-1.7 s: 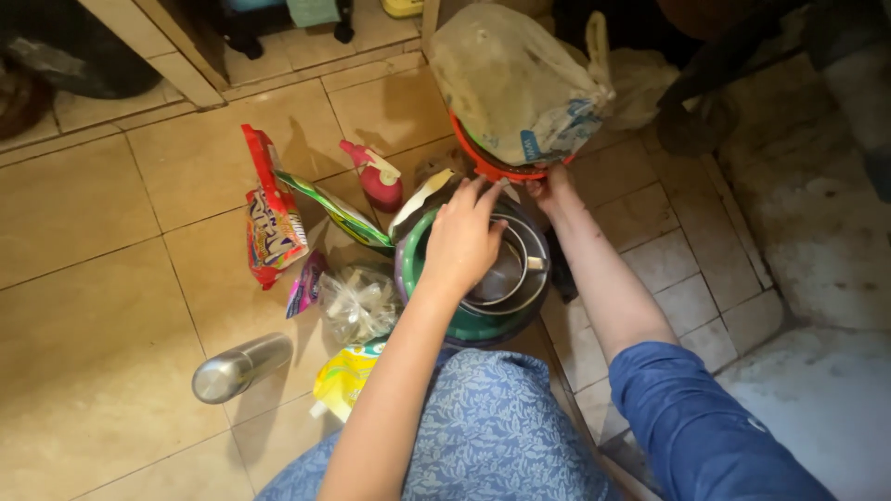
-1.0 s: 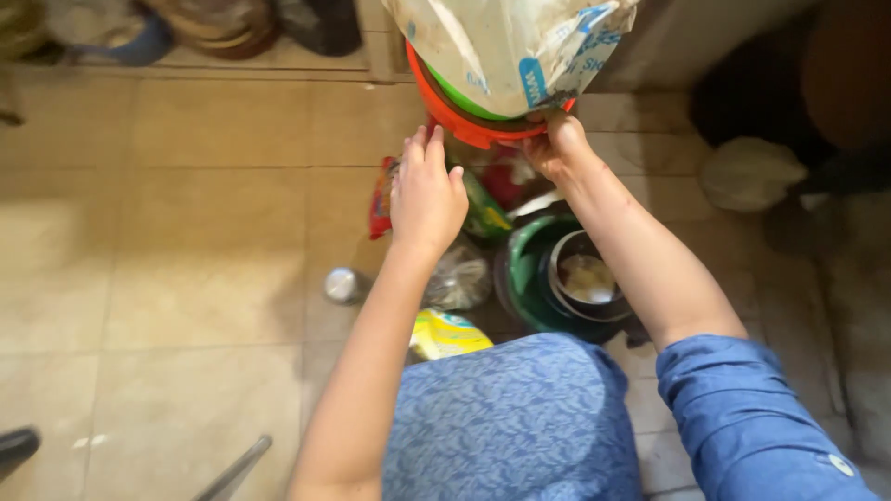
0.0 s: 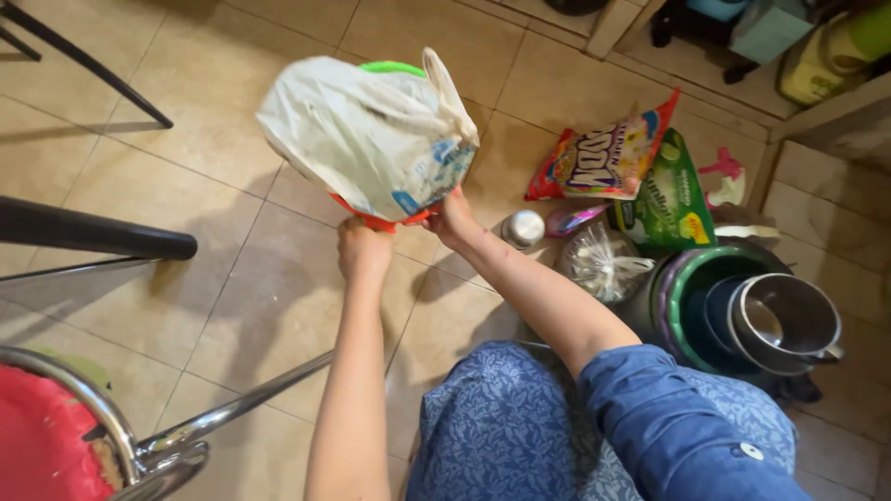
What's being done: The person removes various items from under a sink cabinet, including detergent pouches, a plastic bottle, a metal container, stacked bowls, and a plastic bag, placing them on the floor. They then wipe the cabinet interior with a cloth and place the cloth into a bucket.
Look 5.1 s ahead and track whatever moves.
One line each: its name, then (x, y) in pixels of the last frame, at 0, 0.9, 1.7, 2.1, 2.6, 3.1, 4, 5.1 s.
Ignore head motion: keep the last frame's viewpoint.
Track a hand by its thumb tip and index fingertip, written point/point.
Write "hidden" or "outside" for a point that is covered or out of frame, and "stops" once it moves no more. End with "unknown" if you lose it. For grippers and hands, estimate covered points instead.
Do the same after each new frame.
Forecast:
orange plastic bucket: (393, 181) (437, 208) (445, 224) stops
green plastic basket: (393, 136) (432, 188) stops
knotted white plastic bag: (373, 136) (408, 196) (400, 203) (400, 203) (400, 203) (400, 203) (400, 203) (408, 206)
dark gray cloth: (799, 390) (799, 390) (799, 390) (799, 390) (807, 393) (790, 391) (552, 202) (439, 252)
left hand: (388, 221)/(363, 217) (445, 271)/(434, 269) (633, 264)/(625, 248) (770, 362)/(775, 329) (839, 413)/(851, 389) (843, 379)/(850, 361) (449, 214)/(446, 201) (380, 216)/(358, 194)
right hand: (437, 181)/(428, 177) (455, 226)/(446, 222) (650, 260)/(632, 245) (857, 366)/(843, 348) (828, 407)/(843, 397) (794, 389)/(803, 388) (596, 228)/(590, 201) (447, 247)/(435, 228)

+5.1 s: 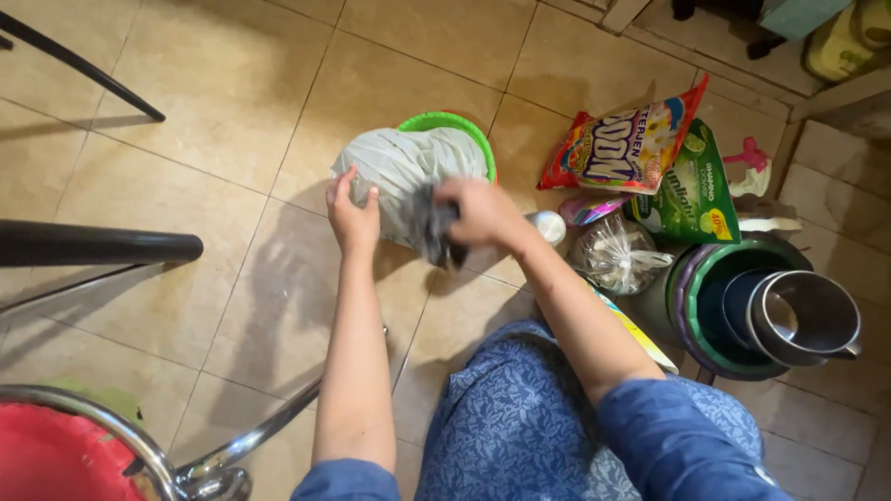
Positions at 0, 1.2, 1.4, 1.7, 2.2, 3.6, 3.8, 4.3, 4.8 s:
knotted white plastic bag: (406, 178) (412, 185) (401, 191) (408, 190) (404, 188) (428, 165) (430, 170) (435, 170) (431, 164)
dark gray cloth: (440, 227) (458, 243) (453, 130) (455, 233) (449, 237) (406, 209) (440, 234) (419, 228) (402, 243)
left hand: (376, 189)/(353, 165) (387, 185)/(352, 169) (385, 186)/(349, 171) (384, 187)/(350, 170) (382, 189)/(349, 172) (390, 205)/(376, 171) (397, 200)/(382, 168) (400, 189)/(382, 171) (405, 185)/(379, 172)
right hand: (448, 222)/(435, 202) (478, 244)/(461, 226) (459, 173)/(441, 145) (468, 246)/(454, 225) (460, 253)/(444, 236) (412, 238)/(412, 212) (430, 262)/(417, 249) (423, 267)/(406, 254) (406, 275)/(407, 270)

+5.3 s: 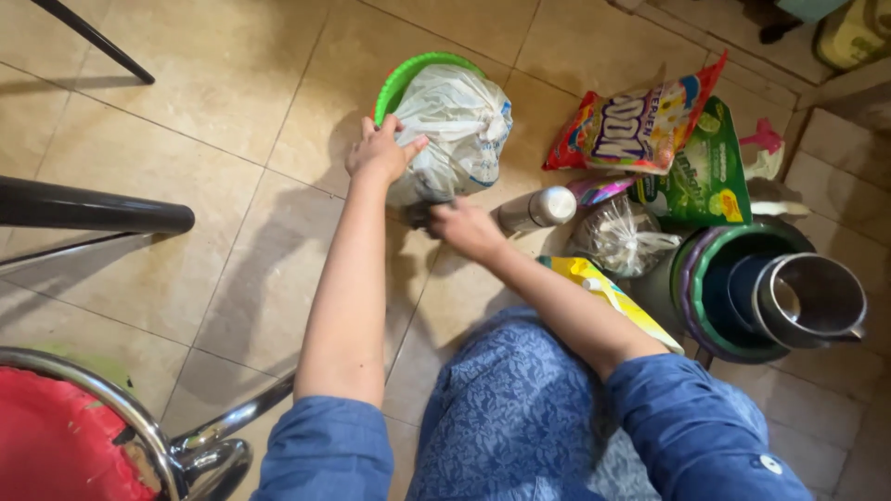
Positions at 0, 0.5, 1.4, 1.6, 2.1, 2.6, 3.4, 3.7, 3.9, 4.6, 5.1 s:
green plastic basket: (426, 103) (426, 103) (426, 103) (426, 103) (426, 103) (426, 103) (426, 103) (462, 86) (457, 85) (473, 96) (470, 124)
knotted white plastic bag: (448, 128) (449, 124) (444, 128) (446, 124) (417, 133) (402, 127) (417, 133) (419, 130) (413, 134) (414, 133) (425, 108)
dark gray cloth: (426, 214) (421, 188) (514, 154) (547, 113) (527, 132) (463, 159) (526, 131) (490, 170) (484, 170) (484, 193) (471, 199)
left hand: (425, 145)/(397, 129) (425, 141)/(398, 129) (427, 141)/(401, 124) (462, 157)/(441, 128) (443, 174)/(455, 151) (419, 156)/(431, 153) (411, 203)/(403, 201) (406, 187)/(411, 181) (406, 182)/(395, 174) (385, 170)/(372, 154) (397, 137)/(390, 112)
right hand: (445, 229)/(440, 226) (438, 223)/(421, 208) (518, 157)/(531, 129) (551, 103)/(571, 80) (528, 121)/(536, 108) (461, 175)/(468, 154) (533, 94)/(537, 97) (489, 125)/(503, 120) (486, 133)/(502, 132) (493, 150)/(504, 149) (480, 166)/(470, 172)

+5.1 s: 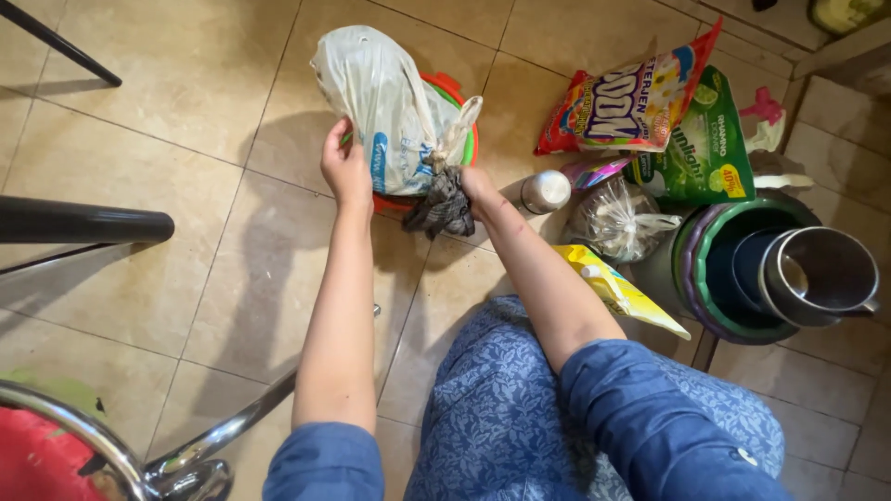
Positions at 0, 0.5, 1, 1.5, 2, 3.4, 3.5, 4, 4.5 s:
orange plastic bucket: (415, 160) (415, 160) (415, 160) (415, 160) (415, 160) (415, 160) (415, 160) (426, 176) (415, 175)
green plastic basket: (415, 139) (409, 143) (420, 143) (418, 149) (414, 153) (407, 159) (410, 161) (429, 155) (425, 161)
knotted white plastic bag: (386, 114) (378, 117) (385, 115) (388, 120) (384, 126) (376, 127) (379, 132) (393, 135) (395, 137)
dark gray cloth: (443, 205) (469, 219) (451, 188) (446, 201) (404, 218) (422, 242) (454, 224) (459, 162) (355, 189)
left hand: (357, 146)/(347, 121) (329, 156)/(326, 148) (380, 172)/(344, 147) (380, 168)/(360, 154) (381, 174)/(359, 166) (375, 178)/(359, 170) (380, 183)/(363, 178) (382, 199)/(378, 191) (304, 201)/(312, 201)
right hand: (449, 170)/(440, 176) (453, 174)/(464, 190) (440, 217)/(438, 197) (433, 227)/(431, 212) (400, 240)/(388, 228) (440, 240)/(433, 219) (458, 208)/(459, 195) (443, 185)/(456, 150) (359, 221)/(336, 191)

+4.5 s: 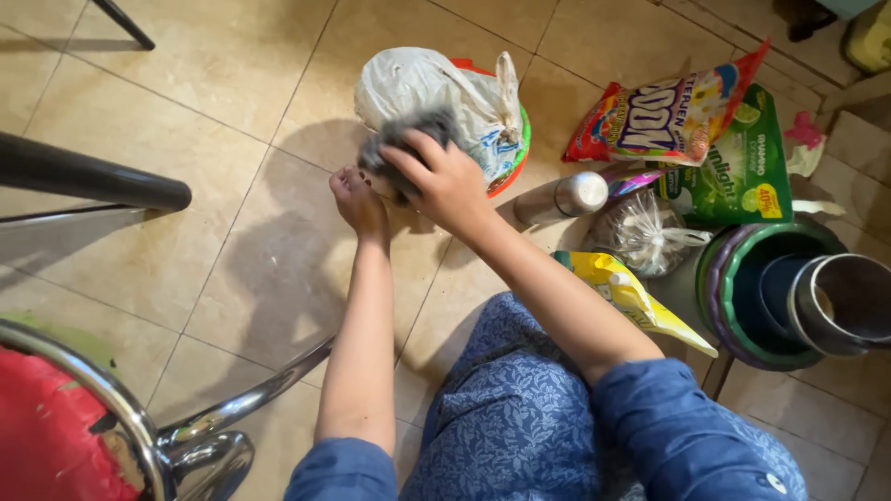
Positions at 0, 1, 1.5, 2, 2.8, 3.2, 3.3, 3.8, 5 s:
orange plastic bucket: (459, 146) (463, 119) stops
knotted white plastic bag: (439, 111) (431, 108) (431, 104) (434, 112) (429, 112) (435, 113) (426, 116) (433, 118) (477, 112)
dark gray cloth: (406, 150) (512, 87) (496, 65) (516, 59) (459, 91) (481, 41) (441, 90) (486, 89) (475, 196)
left hand: (346, 167)/(352, 168) (430, 144)/(376, 100) (419, 148)/(379, 98) (418, 158)/(384, 101) (414, 162)/(380, 106) (414, 165)/(379, 106) (414, 164)/(381, 107) (414, 148)/(383, 125) (423, 144)/(422, 121)
right hand: (406, 182)/(389, 150) (512, 95)/(511, 69) (493, 78)/(489, 49) (482, 105)/(468, 62) (482, 120)/(472, 79) (492, 79)/(484, 35) (477, 113)/(450, 74) (502, 95)/(513, 66) (475, 212)/(468, 190)

